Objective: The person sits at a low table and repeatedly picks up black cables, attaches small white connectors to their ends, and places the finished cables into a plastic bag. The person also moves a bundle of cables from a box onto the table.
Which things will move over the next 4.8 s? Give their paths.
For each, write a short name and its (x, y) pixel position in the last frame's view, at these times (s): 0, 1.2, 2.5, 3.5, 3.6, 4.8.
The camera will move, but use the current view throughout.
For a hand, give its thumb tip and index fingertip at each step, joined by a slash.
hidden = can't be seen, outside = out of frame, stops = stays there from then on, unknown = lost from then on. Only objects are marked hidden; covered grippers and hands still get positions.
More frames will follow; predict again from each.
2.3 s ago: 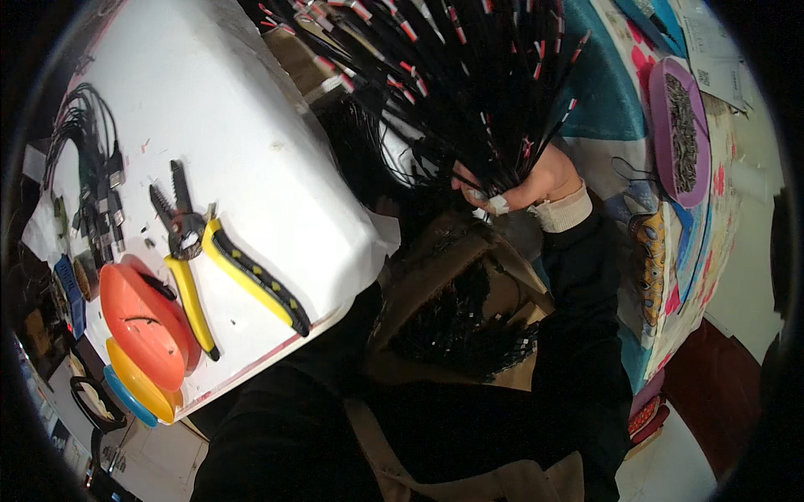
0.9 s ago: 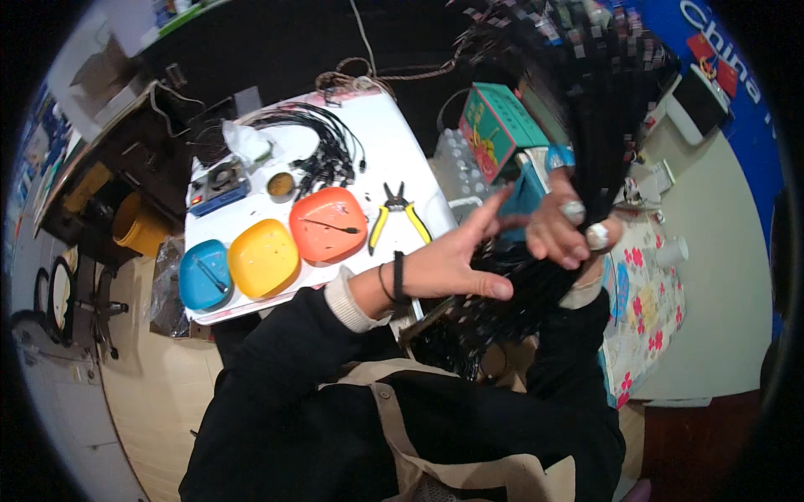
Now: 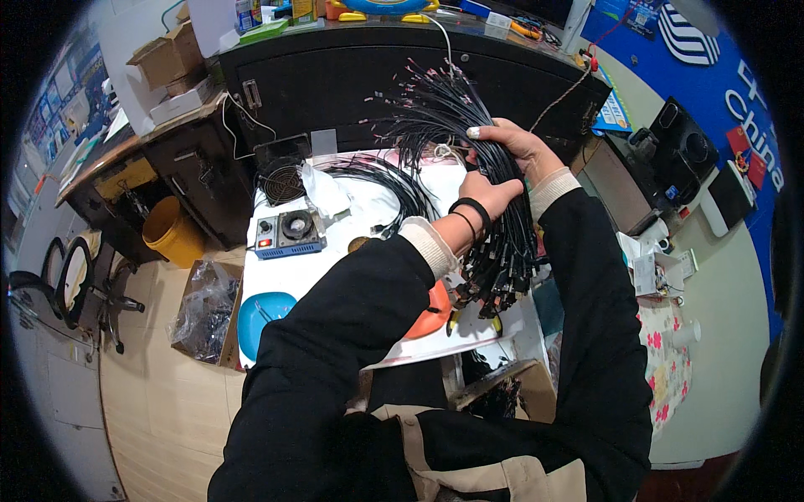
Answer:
large bundle of long black cables: (492, 169) (419, 200) (416, 186) stops
cardboard box of loose black cables: (509, 395) (509, 395) (517, 432) (508, 367) (511, 357) (525, 376)
left hand: (512, 188)/(497, 186) (405, 181)/(404, 183) (462, 403)/(459, 392) (431, 346)/(426, 338) (429, 345)/(423, 337) unknown
right hand: (471, 130)/(465, 133) (424, 186)/(438, 188) (572, 474)/(579, 479) (556, 413)/(557, 421) (558, 399)/(559, 407) unknown

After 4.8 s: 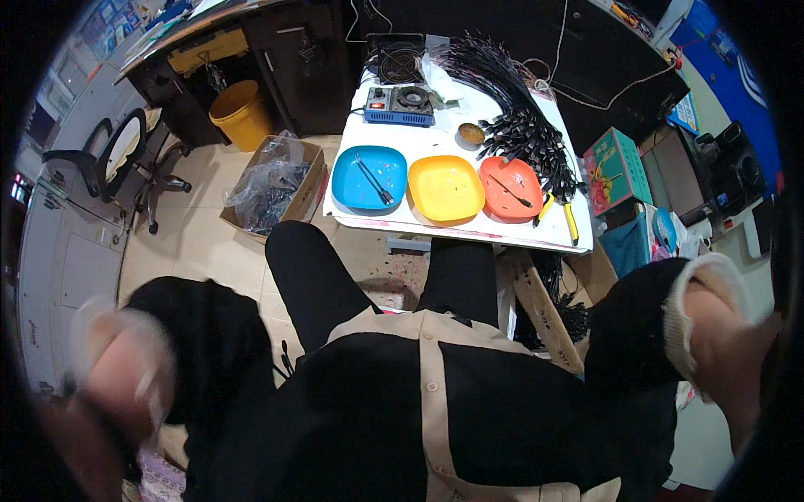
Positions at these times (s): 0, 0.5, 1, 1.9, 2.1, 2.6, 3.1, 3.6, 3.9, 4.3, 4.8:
cardboard box of plastic bags: (273, 188) (273, 188) (273, 188) (273, 188) (273, 188) (273, 188) (273, 188) (273, 190) (274, 190) (304, 221) (328, 230)
right hand: (711, 437)/(737, 390) (640, 469)/(660, 411) (657, 415)/(691, 335) (379, 305)/(379, 308) (382, 312)/(381, 313) (397, 304)/(401, 300) (409, 301)/(412, 302) (429, 317)/(430, 317) (435, 319)/(432, 318) (429, 316)/(426, 316) (411, 282)/(413, 282)

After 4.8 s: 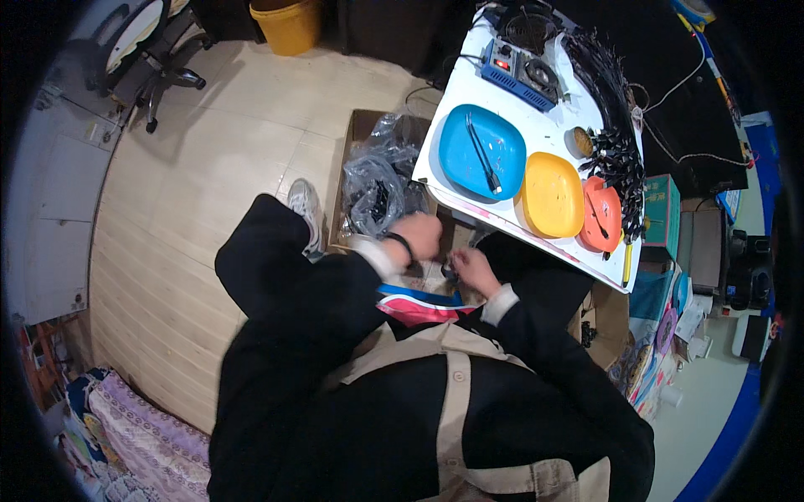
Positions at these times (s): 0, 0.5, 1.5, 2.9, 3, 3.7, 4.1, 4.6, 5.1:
cardboard box of plastic bags: (387, 182) (383, 165) stops
clear plastic bag of short cables: (378, 192) (379, 201) (374, 203) (490, 441) (487, 434) (520, 415) outside (504, 422) (503, 396)
bundle of short black cables: hidden hidden hidden (458, 404) (455, 397) (498, 362) (540, 426) (505, 366) (479, 323)
left hand: (423, 236)/(418, 236) (370, 208)/(353, 198) (340, 208)/(343, 209) (435, 454)/(424, 465) (436, 441)/(429, 452) (444, 300)/(438, 270) (444, 432)/(467, 430) (447, 488)/(480, 449) (439, 440)/(469, 412)
right hand: (450, 257)/(449, 256) (419, 192)/(416, 181) (401, 220)/(411, 211) (472, 388)/(493, 378) (473, 382)/(495, 375) (584, 366)/(591, 362) (631, 388)/(643, 382) (492, 316)/(489, 300) (466, 316)/(469, 271)

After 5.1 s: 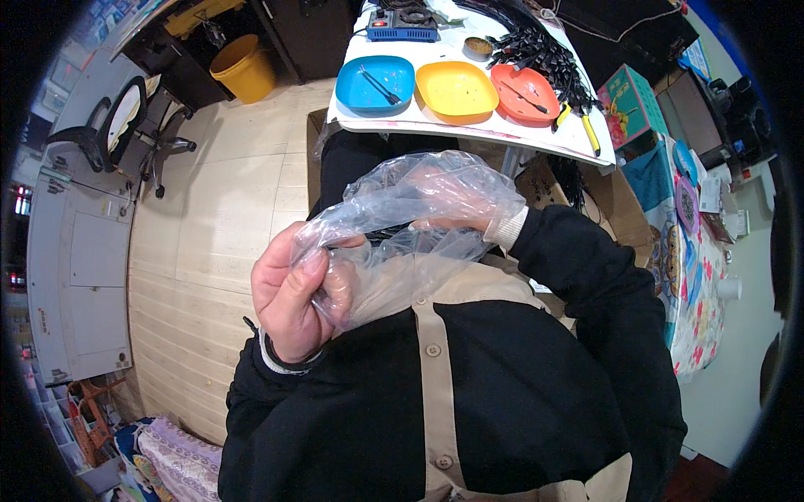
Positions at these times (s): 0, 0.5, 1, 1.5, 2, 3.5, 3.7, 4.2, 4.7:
clear plastic bag of short cables: (402, 226) (416, 217) (411, 198) (416, 221) (406, 184) stops
bundle of short black cables: (404, 203) (403, 202) (418, 191) (435, 161) (418, 274) (417, 249) stops
left hand: (306, 254)/(338, 226) (391, 314)/(401, 279) (353, 189)/(363, 166) (338, 155)/(383, 171) (403, 199)/(447, 202) (431, 261)/(466, 228) (437, 267)/(470, 228) (444, 269)/(463, 223) (447, 267)/(461, 227)
right hand: (420, 226)/(407, 183) (428, 211)/(414, 178) (446, 214)/(430, 179) (463, 190)/(444, 141) (433, 259)/(427, 254) (415, 148)/(386, 170) (437, 131)/(393, 150) (470, 200)/(473, 188) (458, 205)/(460, 195)

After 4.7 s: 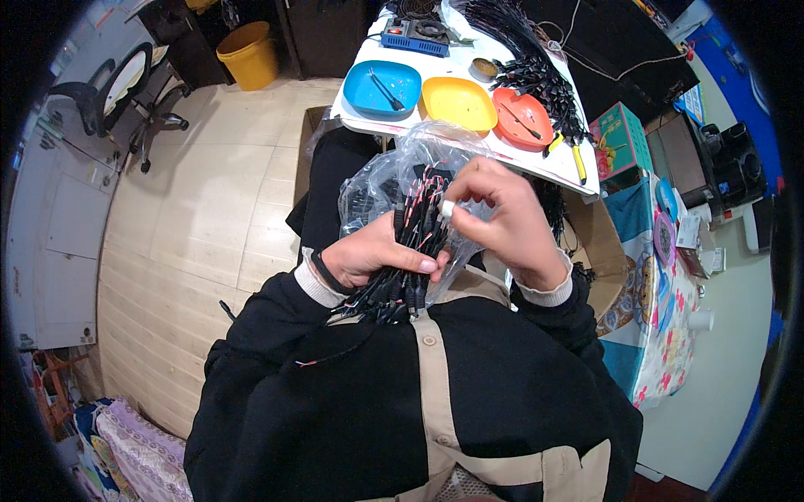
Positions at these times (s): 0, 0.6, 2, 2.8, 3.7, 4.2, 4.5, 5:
left hand: (438, 268)/(452, 233) (441, 273)/(451, 240) (423, 265)/(446, 227) (420, 245)/(450, 210) (431, 283)/(467, 240) (424, 255)/(454, 224) (431, 240)/(450, 216) (433, 242)/(448, 219)
right hand: (454, 211)/(457, 202) (445, 227)/(458, 211) (447, 219)/(444, 203) (496, 266)/(503, 261) (440, 208)/(423, 192) (528, 143)/(526, 128) (438, 293)/(428, 265) (419, 186)/(420, 174)

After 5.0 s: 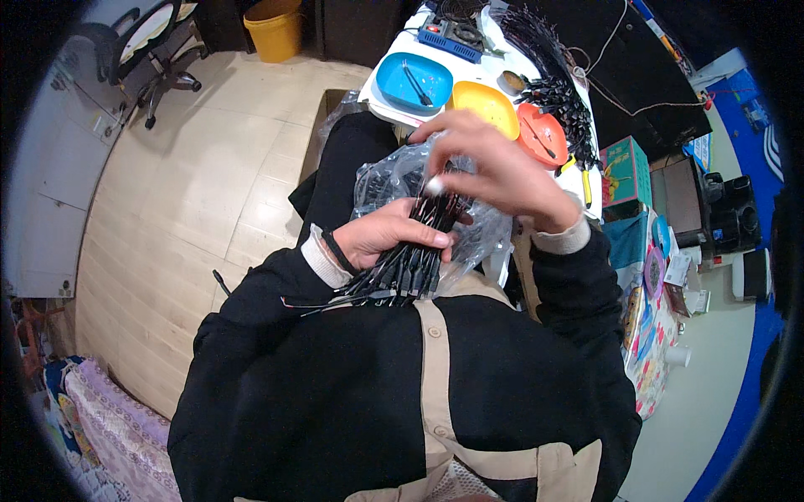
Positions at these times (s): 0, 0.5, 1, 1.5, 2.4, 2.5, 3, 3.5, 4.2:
bundle of short black cables: (417, 241) (409, 233) (394, 236) (398, 235) (407, 235) (409, 236) (408, 189) (394, 196) (403, 215)
left hand: (450, 239)/(464, 219) (430, 199)/(445, 204) (420, 192)/(434, 204) (428, 196)/(436, 199) (422, 186)/(434, 199) (424, 191)/(437, 200) (400, 128)/(412, 129) (392, 137)/(409, 137) (416, 165)/(433, 165)
right hand: (447, 183)/(450, 171) (443, 276)/(445, 252) (407, 248)/(410, 241) (420, 258)/(425, 248) (451, 208)/(449, 195) (446, 198)/(440, 184) (484, 139)/(454, 137) (456, 212)/(457, 194) (477, 139)/(468, 133)

